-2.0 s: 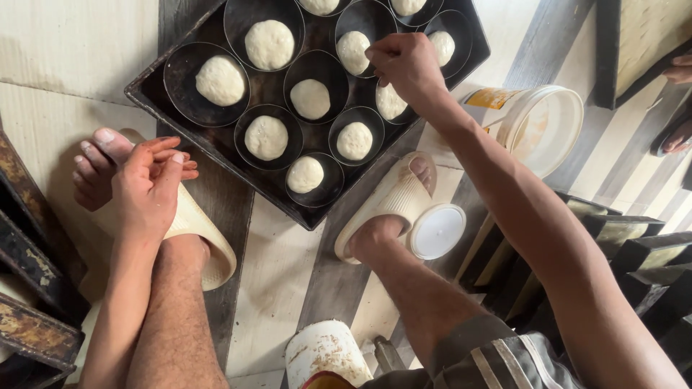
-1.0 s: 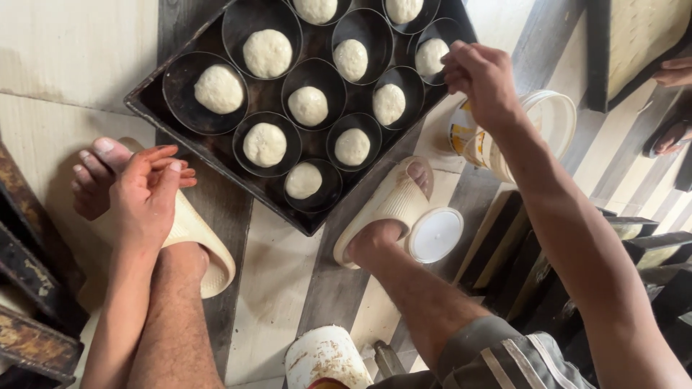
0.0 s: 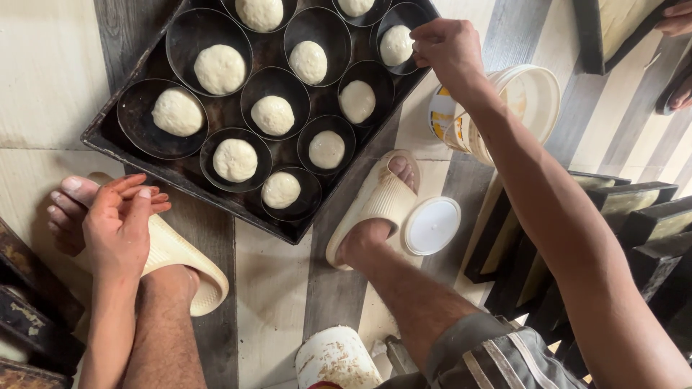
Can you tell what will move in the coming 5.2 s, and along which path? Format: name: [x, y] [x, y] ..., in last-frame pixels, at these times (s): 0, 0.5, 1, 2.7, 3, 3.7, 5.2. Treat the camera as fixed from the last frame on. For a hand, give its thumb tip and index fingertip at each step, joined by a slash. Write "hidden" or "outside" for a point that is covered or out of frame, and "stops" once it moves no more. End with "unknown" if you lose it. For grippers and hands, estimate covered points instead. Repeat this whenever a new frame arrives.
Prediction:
left hand: [144, 190]/[144, 177] [143, 195]/[143, 181] [144, 192]/[146, 180] [147, 192]/[148, 178] [145, 193]/[147, 178] [139, 193]/[141, 179] [140, 208]/[140, 192]
right hand: [418, 42]/[414, 32] [412, 46]/[410, 35] [393, 11]/[388, 5] unknown

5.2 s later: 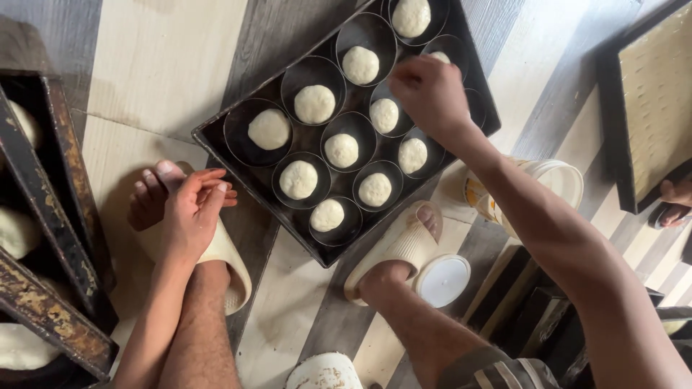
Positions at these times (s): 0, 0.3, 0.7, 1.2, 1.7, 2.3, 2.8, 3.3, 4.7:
black baking tray of dough balls in rings: [363, 131] [363, 131] [363, 131] [363, 131] [363, 131] [363, 131] [363, 131] [351, 97] hidden
left hand: [222, 185]/[224, 174] [212, 191]/[216, 179] [215, 196]/[218, 182] [217, 196]/[219, 184] [220, 196]/[222, 184] [219, 196]/[223, 186] [228, 193]/[230, 184] [251, 186]/[253, 196] unknown
right hand: [394, 82]/[394, 75] [359, 59]/[360, 53] [353, 52]/[354, 45] [310, 104]/[312, 98] [294, 116]/[298, 111] [270, 140]/[271, 133] [593, 193]/[589, 183] [565, 95]/[561, 89] unknown

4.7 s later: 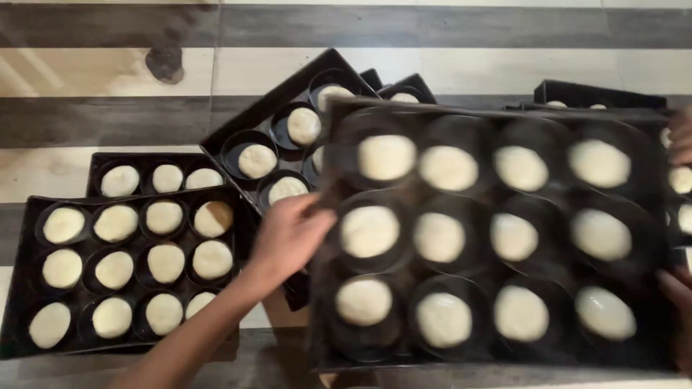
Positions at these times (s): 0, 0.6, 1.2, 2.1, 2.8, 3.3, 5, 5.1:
black baking tray of dough balls in rings: [487, 238] [295, 149] [300, 148] [326, 125] [326, 125] [326, 125] hidden hidden
black baking tray of dough balls in rings: hidden [571, 139] [571, 139] [571, 139] [563, 132] [569, 146] outside outside
left hand: [329, 215]/[331, 209] [225, 236]/[233, 240] [217, 206]/[236, 199] [298, 236]/[309, 228] [400, 288]/[402, 284] [400, 291]/[403, 284] unknown
right hand: [660, 280]/[662, 273] [417, 113]/[428, 89] [400, 237]/[394, 236] [409, 249]/[402, 252] [502, 211]/[494, 213] [522, 229]/[515, 226] outside outside

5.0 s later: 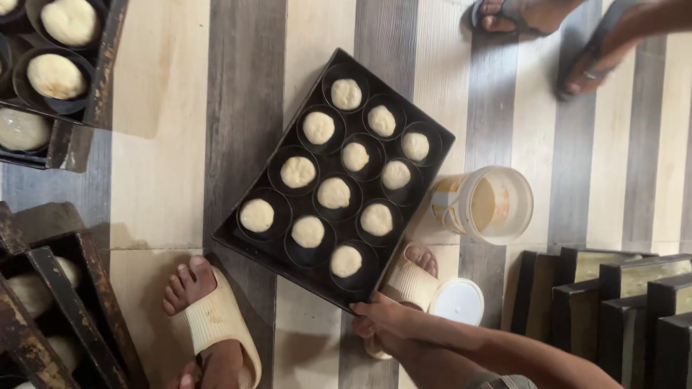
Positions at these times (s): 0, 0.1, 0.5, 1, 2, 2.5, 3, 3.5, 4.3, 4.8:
right hand: [357, 307]/[357, 310] [356, 317]/[359, 323] [393, 264]/[387, 258] [390, 288]/[384, 273] [479, 187]/[480, 188] [429, 172]/[430, 172] [429, 171]/[430, 170] [431, 171]/[432, 171] [411, 189]/[412, 187] [410, 196]/[411, 195]

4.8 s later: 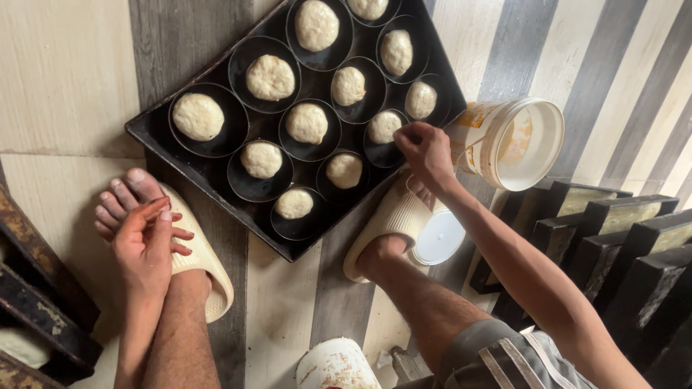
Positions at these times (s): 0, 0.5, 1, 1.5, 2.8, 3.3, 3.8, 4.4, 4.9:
left hand: [166, 215]/[168, 202] [163, 209]/[166, 196] [159, 205]/[163, 193] [158, 207]/[164, 195] [157, 209]/[165, 194] [157, 209]/[162, 194] [158, 205]/[165, 192] stops
right hand: [397, 137]/[398, 134] [358, 172]/[361, 167] [305, 203]/[304, 197] [302, 204]/[304, 199] [260, 152]/[266, 145] [262, 152]/[267, 144] [323, 115]/[326, 108] [324, 111]/[326, 105] [362, 73]/[365, 67]

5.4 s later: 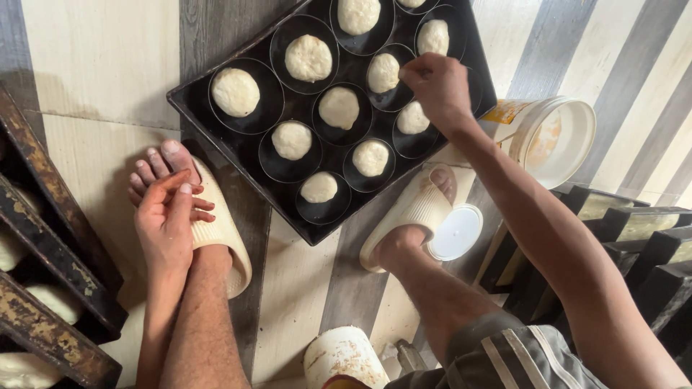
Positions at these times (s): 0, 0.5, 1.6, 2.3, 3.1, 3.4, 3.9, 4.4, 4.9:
left hand: [184, 188]/[191, 175] [179, 190]/[183, 177] [205, 189]/[206, 178] [204, 188]/[207, 178] [204, 185]/[207, 175] [206, 184]/[209, 173] stops
right hand: [405, 69]/[409, 66] [445, 44]/[447, 37] [519, 137]/[518, 134] [449, 44]/[446, 43] [458, 5]/[457, 3] outside [411, 5]/[409, 1] [400, 5]/[399, 1] [345, 53]/[345, 47]

